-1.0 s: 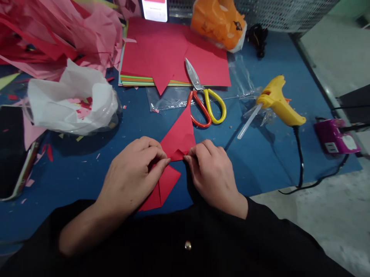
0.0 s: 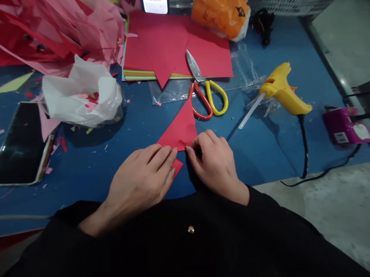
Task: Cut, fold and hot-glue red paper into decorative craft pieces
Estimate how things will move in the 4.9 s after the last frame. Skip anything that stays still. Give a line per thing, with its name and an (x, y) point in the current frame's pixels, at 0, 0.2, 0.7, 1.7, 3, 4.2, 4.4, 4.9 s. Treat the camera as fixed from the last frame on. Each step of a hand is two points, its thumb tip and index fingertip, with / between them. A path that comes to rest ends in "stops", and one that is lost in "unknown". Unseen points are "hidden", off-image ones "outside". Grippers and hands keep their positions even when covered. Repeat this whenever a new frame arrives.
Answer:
folded red paper piece: (172, 142) (173, 141) (174, 140) (173, 144) (169, 149) (169, 154) (165, 154) (163, 149)
left hand: (175, 168)/(178, 152) (175, 169)/(177, 153) (173, 170)/(176, 153) (178, 175)/(174, 154) (170, 180)/(163, 166) (162, 171)/(166, 166) (162, 174)/(165, 167) (154, 167)/(157, 167)
right hand: (189, 146)/(192, 150) (194, 145)/(193, 145) (177, 183)/(174, 153) (183, 183)/(184, 151) (186, 151)/(185, 150) (182, 178)/(183, 171) (179, 155)/(168, 155) (175, 153)/(169, 156)

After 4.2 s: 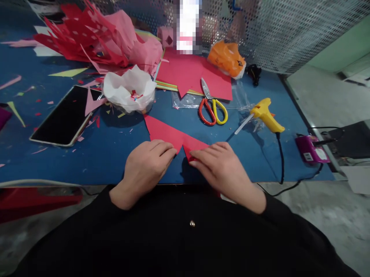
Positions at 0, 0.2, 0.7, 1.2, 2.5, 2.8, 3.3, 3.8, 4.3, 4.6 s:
folded red paper piece: (182, 141) (180, 139) (176, 138) (174, 137) (173, 137) (173, 137) (176, 138) (184, 141) (179, 138) (178, 138)
left hand: (174, 153)/(176, 152) (174, 154)/(175, 152) (168, 149)/(169, 151) (167, 145)/(164, 151) (163, 146)/(161, 152) (164, 148)/(165, 145) (174, 162)/(175, 148) (175, 163)/(177, 147) (175, 164)/(176, 148) (174, 165)/(174, 149)
right hand: (190, 160)/(190, 156) (190, 141)/(183, 139) (184, 143)/(179, 145) (181, 142)/(180, 144) (180, 142)/(180, 145) (180, 143)/(180, 145) (182, 138)/(182, 140) (214, 136)/(203, 129) (185, 164)/(178, 150) (178, 168)/(176, 147)

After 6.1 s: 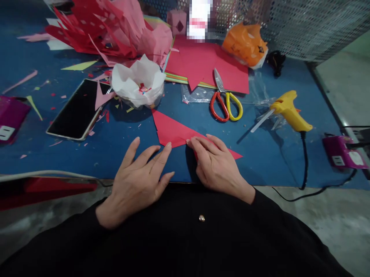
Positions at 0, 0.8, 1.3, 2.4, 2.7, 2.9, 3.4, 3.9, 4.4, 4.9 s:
folded red paper piece: (186, 135) (195, 140) (198, 142) (195, 141) (198, 142) (198, 139) (207, 137) (203, 135) (201, 129) (201, 129)
yellow hot glue gun: (287, 109) (287, 109) (287, 109) (283, 101) (341, 85) (340, 113) (253, 143) (230, 154) (222, 155) (222, 154)
left hand: (170, 170)/(172, 145) (190, 172)/(191, 148) (192, 174)/(196, 151) (199, 158)/(191, 151) (200, 157)/(192, 152) (199, 152)/(195, 151) (196, 142)/(196, 139) (188, 137)/(189, 136) stops
right hand: (198, 160)/(187, 143) (220, 157)/(208, 134) (212, 175)/(201, 156) (284, 118)/(286, 109) (316, 109)/(334, 94) (311, 121)/(295, 113) (245, 151)/(240, 149) (223, 159)/(222, 157) (215, 157)/(216, 156) (214, 157)/(216, 157)

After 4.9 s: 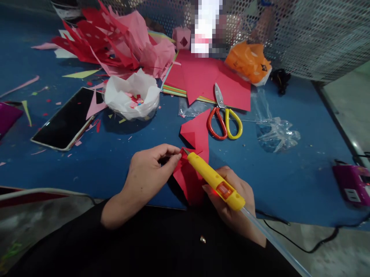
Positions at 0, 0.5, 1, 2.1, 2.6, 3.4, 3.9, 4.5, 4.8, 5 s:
folded red paper piece: (195, 148) (196, 148) (196, 148) (196, 148) (194, 154) (195, 156) (196, 155) (197, 157) (196, 153) (195, 153)
yellow hot glue gun: (216, 180) (216, 180) (216, 180) (214, 181) (269, 169) (290, 125) (293, 125) (297, 133) stops
left hand: (178, 155)/(183, 154) (178, 154)/(182, 155) (177, 155)/(182, 154) (177, 155)/(182, 153) (173, 153)/(178, 151) (174, 177)/(185, 163) (180, 182)/(188, 164) (176, 184)/(184, 156) (174, 183)/(184, 156) (172, 182)/(182, 155)
right hand: (206, 183)/(209, 183) (206, 183)/(211, 184) (206, 183)/(210, 185) (204, 183)/(211, 186) (250, 173)/(241, 167) (290, 136)/(292, 129) (290, 139)/(292, 130) (260, 176)/(277, 142) (182, 194)/(185, 164) (182, 193)/(182, 165)

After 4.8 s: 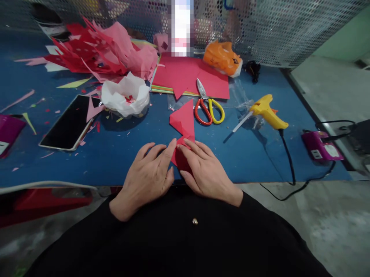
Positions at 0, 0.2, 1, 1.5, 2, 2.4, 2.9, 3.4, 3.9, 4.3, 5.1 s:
left hand: (171, 164)/(176, 140) (169, 163)/(174, 139) (161, 160)/(168, 136) (169, 166)/(176, 149) (178, 172)/(179, 148) (176, 171)/(179, 149) (179, 171)/(181, 150) (182, 171)/(182, 150) (181, 170)/(182, 150) (185, 170)/(183, 152) (188, 172)/(185, 152)
right hand: (179, 171)/(178, 148) (178, 170)/(176, 149) (180, 170)/(176, 148) (181, 168)/(177, 148) (180, 168)/(176, 150) (185, 165)/(180, 148) (195, 158)/(186, 143) (186, 154)/(186, 138) (180, 156)/(185, 138) (185, 154)/(187, 137) (193, 146)/(191, 134)

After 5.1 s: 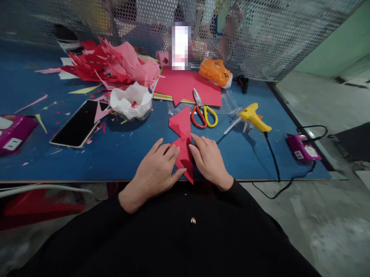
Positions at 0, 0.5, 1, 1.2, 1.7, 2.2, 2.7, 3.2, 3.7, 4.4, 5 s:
folded red paper piece: (184, 141) (183, 142) (183, 141) (185, 141) (165, 145) (173, 146) (175, 142) (176, 143) (172, 146) stops
yellow hot glue gun: (253, 116) (253, 116) (253, 116) (253, 116) (253, 116) (248, 114) (268, 102) (202, 137) (198, 145) stops
left hand: (186, 168)/(183, 151) (175, 145)/(169, 146) (178, 146)/(173, 146) (177, 146)/(174, 146) (160, 138)/(167, 142) (161, 137)/(167, 142) (174, 138)/(172, 136) (170, 135)/(173, 138) stops
right hand: (189, 145)/(188, 135) (195, 144)/(190, 135) (195, 145)/(191, 135) (195, 145)/(191, 134) (216, 135)/(212, 123) (249, 125)/(250, 120) (261, 117)/(265, 107) (196, 146)/(190, 143) (191, 153)/(190, 152) stops

